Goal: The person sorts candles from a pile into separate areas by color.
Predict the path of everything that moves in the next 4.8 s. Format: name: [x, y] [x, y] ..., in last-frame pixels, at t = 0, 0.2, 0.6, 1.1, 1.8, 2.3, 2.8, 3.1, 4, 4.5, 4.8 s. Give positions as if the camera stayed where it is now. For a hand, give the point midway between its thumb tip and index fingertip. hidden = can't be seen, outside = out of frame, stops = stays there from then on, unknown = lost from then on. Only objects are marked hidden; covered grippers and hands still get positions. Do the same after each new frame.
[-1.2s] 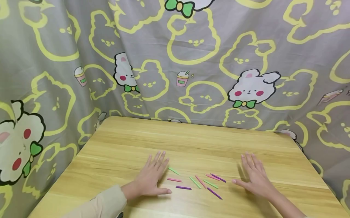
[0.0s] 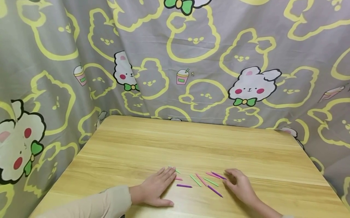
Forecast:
purple candle: [219, 176] [219, 176] [218, 175] [219, 176] [219, 174] [220, 174] [221, 175] [221, 172] [211, 157] stops
right hand: [225, 177] [224, 177] [223, 180] [224, 180] [225, 180] [226, 180] [226, 180] [225, 176] [215, 161] [213, 158] [213, 158]

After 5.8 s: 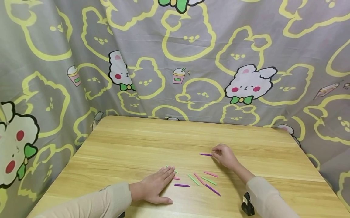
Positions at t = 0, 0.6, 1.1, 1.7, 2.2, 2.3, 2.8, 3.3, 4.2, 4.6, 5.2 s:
purple candle: [213, 190] [213, 190] [213, 190] [213, 190] [213, 190] [213, 190] [213, 189] [212, 190] [213, 190] [215, 188] [215, 183]
right hand: [213, 154] [218, 159] [220, 165] [222, 178] [218, 189] [218, 190] [217, 196] [218, 195] [217, 194] [217, 193] [218, 189]

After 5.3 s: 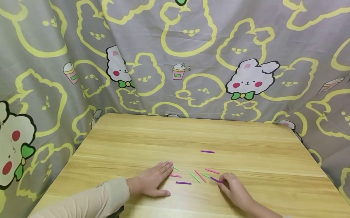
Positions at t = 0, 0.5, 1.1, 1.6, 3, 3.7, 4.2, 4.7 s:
purple candle: [217, 180] [215, 174] [211, 166] [208, 159] [207, 154] stops
right hand: [220, 186] [220, 179] [215, 172] [213, 164] [211, 157] [211, 157] [214, 154] [215, 158]

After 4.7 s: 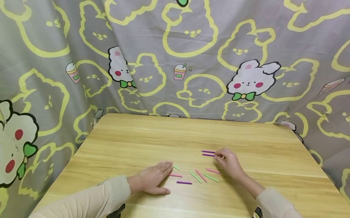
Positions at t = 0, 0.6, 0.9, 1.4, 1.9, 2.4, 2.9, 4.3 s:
right hand: [216, 158] [214, 167] [212, 170] [206, 177] [197, 185] [192, 186] [190, 188] [190, 188]

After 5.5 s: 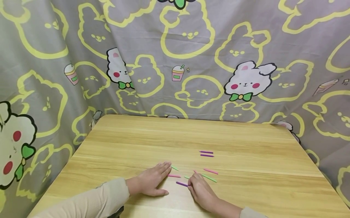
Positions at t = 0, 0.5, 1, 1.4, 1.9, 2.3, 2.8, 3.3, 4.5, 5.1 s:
purple candle: [183, 184] [184, 184] [185, 183] [185, 184] [187, 183] [190, 178] [198, 170] [203, 163] [207, 159] [207, 159]
right hand: [189, 188] [189, 189] [188, 188] [188, 188] [190, 188] [194, 182] [202, 175] [208, 168] [211, 162] [211, 162]

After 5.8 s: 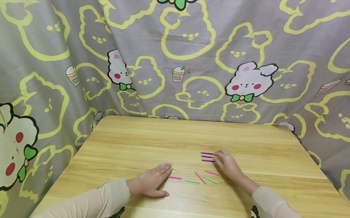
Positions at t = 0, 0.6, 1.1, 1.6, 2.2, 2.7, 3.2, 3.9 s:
right hand: [214, 159] [216, 163] [214, 176] [214, 184] [215, 188] unknown

